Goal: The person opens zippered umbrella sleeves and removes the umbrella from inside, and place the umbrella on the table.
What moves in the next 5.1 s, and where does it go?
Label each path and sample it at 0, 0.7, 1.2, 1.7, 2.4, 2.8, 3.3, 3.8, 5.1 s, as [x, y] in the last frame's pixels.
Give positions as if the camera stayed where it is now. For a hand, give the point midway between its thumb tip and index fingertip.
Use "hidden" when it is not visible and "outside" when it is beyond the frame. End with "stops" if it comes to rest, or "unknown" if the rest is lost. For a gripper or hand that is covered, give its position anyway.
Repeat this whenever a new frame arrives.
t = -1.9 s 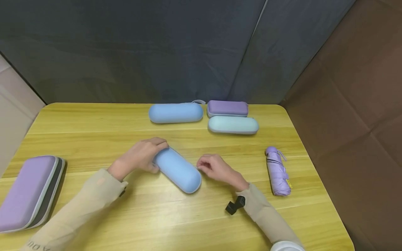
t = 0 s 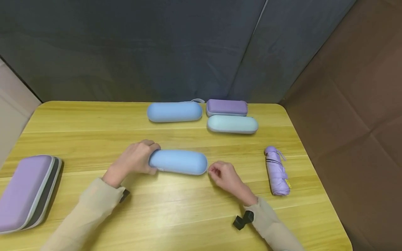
left hand: [150, 159] [150, 159] [150, 159] [150, 159] [150, 159] [150, 159] [151, 161] [152, 162] [164, 134]
right hand: [201, 172] [199, 174] [198, 172] [198, 172] [197, 172] [195, 172] [175, 174] [167, 170] [183, 175]

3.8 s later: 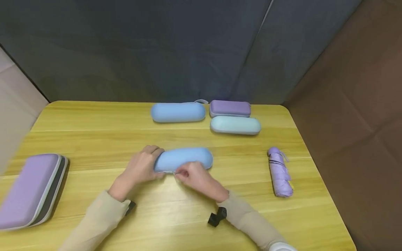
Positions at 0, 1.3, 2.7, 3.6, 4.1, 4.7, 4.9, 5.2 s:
light blue zippered umbrella case: [183, 159] [185, 162] [182, 164] [178, 164] [179, 164] [175, 163] [164, 162] [133, 167]
plain blue folded umbrella: hidden hidden [191, 168] [188, 165] [190, 165] [194, 158] [203, 158] [228, 162]
left hand: [156, 162] [168, 134] [172, 147] [163, 150] [164, 152] [160, 149] [147, 148] [115, 154]
right hand: [171, 170] [186, 175] [185, 163] [176, 159] [178, 154] [185, 147] [195, 147] [218, 151]

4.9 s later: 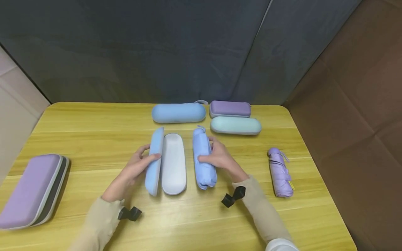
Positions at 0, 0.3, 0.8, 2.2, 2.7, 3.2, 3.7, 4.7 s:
light blue zippered umbrella case: [165, 162] [134, 168] [86, 175] [77, 181] [74, 181] [71, 181] [66, 182] [66, 182]
plain blue folded umbrella: [203, 158] [228, 162] [261, 170] [270, 174] stops
left hand: [148, 149] [116, 154] [70, 162] [68, 173] [64, 173] [66, 165] [119, 137] [150, 111]
right hand: [195, 147] [218, 151] [252, 160] [261, 164] [261, 164] [247, 153] [214, 139] [190, 111]

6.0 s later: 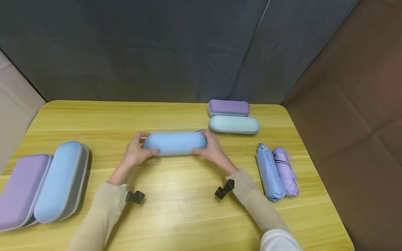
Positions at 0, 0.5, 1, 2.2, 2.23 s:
light blue zippered umbrella case: [176, 143] [180, 150] stops
left hand: [145, 142] [152, 149] [154, 150] unknown

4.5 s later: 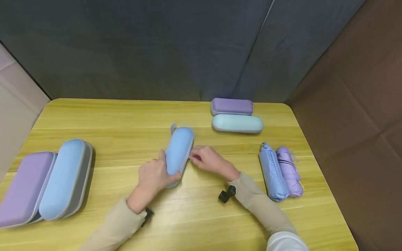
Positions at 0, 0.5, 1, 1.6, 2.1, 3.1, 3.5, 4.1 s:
left hand: [163, 165] [163, 158] [167, 141] [163, 147] [159, 149] [152, 154] stops
right hand: [183, 158] [180, 161] [181, 160] [184, 157] [198, 161] [200, 159] [184, 164] [169, 170]

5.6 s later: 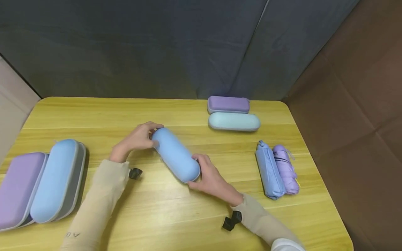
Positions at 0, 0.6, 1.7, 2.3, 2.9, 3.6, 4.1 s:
light blue zippered umbrella case: [176, 155] [180, 156] [176, 159] [176, 160] [176, 160] [163, 159] [121, 162]
blue folded umbrella with black and yellow pattern: hidden hidden [185, 161] [184, 160] [186, 161] [195, 156] [226, 160]
left hand: [152, 134] [169, 128] [163, 135] [161, 137] [163, 140] [145, 140] [104, 142]
right hand: [182, 168] [175, 173] [173, 151] [172, 151] [173, 147] [186, 138] [216, 144]

